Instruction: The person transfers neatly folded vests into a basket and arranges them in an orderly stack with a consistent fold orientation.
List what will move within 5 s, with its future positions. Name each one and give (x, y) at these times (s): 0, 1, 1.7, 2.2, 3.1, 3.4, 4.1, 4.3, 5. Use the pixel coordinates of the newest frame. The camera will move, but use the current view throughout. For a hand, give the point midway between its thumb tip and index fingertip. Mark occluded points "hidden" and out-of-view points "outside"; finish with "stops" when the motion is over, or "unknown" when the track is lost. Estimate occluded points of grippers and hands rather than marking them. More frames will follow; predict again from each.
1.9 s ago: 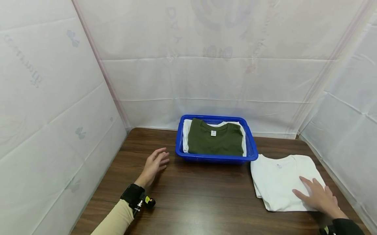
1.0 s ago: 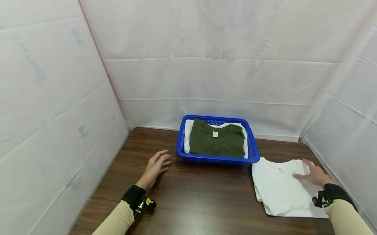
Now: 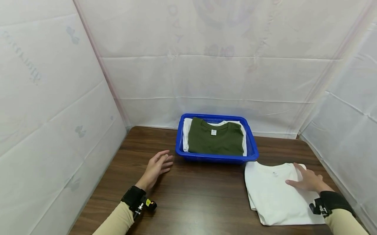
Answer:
folded white vest: (283, 193) (264, 196) (252, 196) (243, 196) (229, 196) (225, 197) (222, 197) stops
left hand: (162, 153) (172, 161) (176, 165) (183, 170) (186, 172) (186, 173) stops
right hand: (288, 173) (270, 175) (258, 174) (251, 173) (240, 173) (236, 172) (239, 168) (239, 169) (240, 172)

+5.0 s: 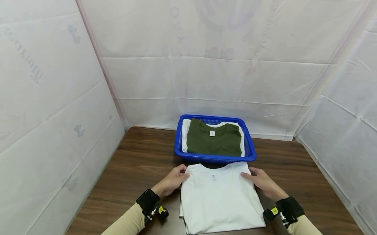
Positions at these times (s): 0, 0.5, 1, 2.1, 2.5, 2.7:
folded white vest: (220, 197) (217, 196) (217, 196) (215, 193) (216, 187) (216, 181)
left hand: (186, 175) (183, 171) (181, 174) (179, 171) (178, 166) (178, 161)
right hand: (238, 173) (238, 175) (237, 177) (242, 180) (245, 174) (245, 168)

